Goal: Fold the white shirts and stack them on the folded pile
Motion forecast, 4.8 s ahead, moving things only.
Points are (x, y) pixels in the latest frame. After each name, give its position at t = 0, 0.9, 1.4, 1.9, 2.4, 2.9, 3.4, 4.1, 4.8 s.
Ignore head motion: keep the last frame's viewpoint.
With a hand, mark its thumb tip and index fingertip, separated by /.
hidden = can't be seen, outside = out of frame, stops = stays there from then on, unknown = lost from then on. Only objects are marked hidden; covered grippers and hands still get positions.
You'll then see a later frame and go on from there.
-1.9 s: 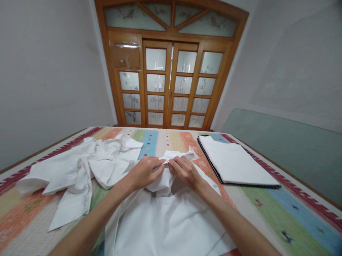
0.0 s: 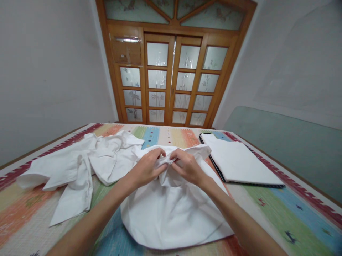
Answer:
left hand: (167, 165)/(166, 159) (169, 159)/(171, 160) stops
right hand: (174, 161)/(171, 162) (173, 161)/(169, 160) (173, 159)/(168, 154) (173, 158)/(166, 152) (172, 157)/(167, 152) (175, 158)/(169, 155) (172, 161)/(167, 159) (173, 162)/(169, 162) (173, 160)/(170, 163)

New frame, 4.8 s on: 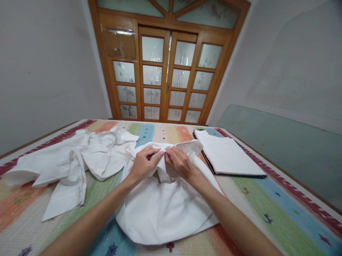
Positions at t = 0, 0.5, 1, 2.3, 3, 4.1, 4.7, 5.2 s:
white shirt: (166, 193) (166, 193) (165, 192) (163, 178) (162, 179) (163, 178) (162, 177) (158, 168)
left hand: (164, 153)/(165, 153) (165, 153)/(165, 153) (160, 150)/(163, 148) (158, 157)/(162, 151) (160, 158)/(158, 166) (165, 160)/(165, 167) (163, 161)/(163, 164) (117, 127)/(117, 129)
right hand: (167, 154)/(164, 157) (167, 155)/(165, 159) (182, 142)/(179, 146) (172, 152)/(174, 160) (164, 155)/(168, 162) (166, 158)/(165, 163) (166, 150)/(169, 159) (206, 134)/(208, 136)

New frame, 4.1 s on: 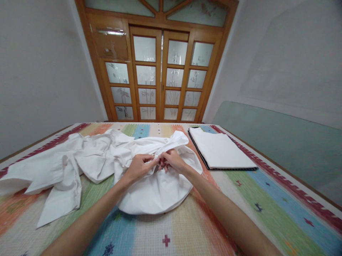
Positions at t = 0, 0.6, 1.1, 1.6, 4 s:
white shirt: (158, 176) (157, 175) (152, 167) (148, 166) (77, 158)
white shirt: (221, 150) (221, 150) (221, 150) (221, 150) (200, 137)
left hand: (159, 159)/(159, 165) (156, 159)/(158, 163) (109, 129)/(110, 131) unknown
right hand: (159, 157)/(159, 162) (160, 149)/(163, 158) (199, 131)/(200, 133) (177, 142)/(177, 137) (213, 135)/(210, 135)

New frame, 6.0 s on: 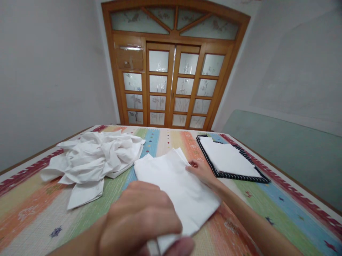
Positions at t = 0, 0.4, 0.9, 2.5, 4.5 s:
white shirt: (175, 189) (172, 208) (176, 208) (166, 181) (170, 172)
right hand: (186, 168)/(187, 167) (171, 198)/(169, 201) (170, 165)/(167, 163) (199, 157)/(199, 154) (218, 151)/(215, 148)

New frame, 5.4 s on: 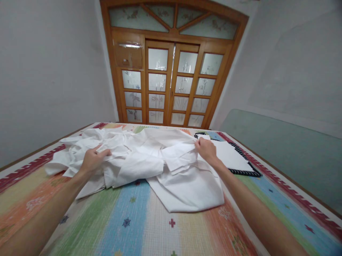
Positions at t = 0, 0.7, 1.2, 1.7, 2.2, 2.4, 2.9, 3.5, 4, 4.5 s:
white shirt: (166, 165) (167, 176) (168, 174) (169, 175) (161, 166) (161, 173) (167, 183) (168, 183) (168, 183) (169, 175)
left hand: (112, 152)/(108, 154) (126, 158)/(125, 156) (138, 149)/(138, 149) (145, 140)/(144, 140) (108, 132)/(105, 131) (127, 130)/(126, 129) (164, 162)/(167, 163) (164, 167)/(167, 168) (163, 165)/(164, 169) (142, 147)/(141, 151)
right hand: (198, 142)/(198, 145) (168, 159)/(161, 154) (183, 147)/(181, 144) (159, 158)/(160, 157) (195, 183)/(199, 186) (184, 184)/(190, 184) (164, 159)/(168, 164) (166, 166)/(169, 172) (168, 165)/(170, 169) (187, 141)/(186, 143)

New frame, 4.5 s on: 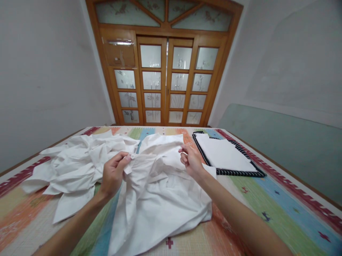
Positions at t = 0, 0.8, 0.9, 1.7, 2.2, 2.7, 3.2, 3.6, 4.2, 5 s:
white shirt: (163, 188) (154, 198) (154, 197) (163, 196) (162, 194) (168, 195) (158, 187) (161, 194) (162, 197) (162, 200)
left hand: (129, 158)/(130, 161) (133, 175)/(133, 171) (137, 171)/(139, 169) (154, 181)/(160, 180) (155, 185)/(160, 185) (154, 200)/(147, 210) (115, 150)/(119, 151) (137, 175)/(140, 163) (156, 174)/(155, 177) (155, 173)/(160, 177)
right hand: (182, 146)/(182, 148) (136, 166)/(139, 172) (142, 165)/(145, 170) (158, 177)/(162, 182) (159, 178)/(159, 180) (162, 175)/(160, 174) (193, 139)/(193, 147) (161, 170)/(158, 167) (157, 171)/(161, 176) (158, 172)/(161, 177)

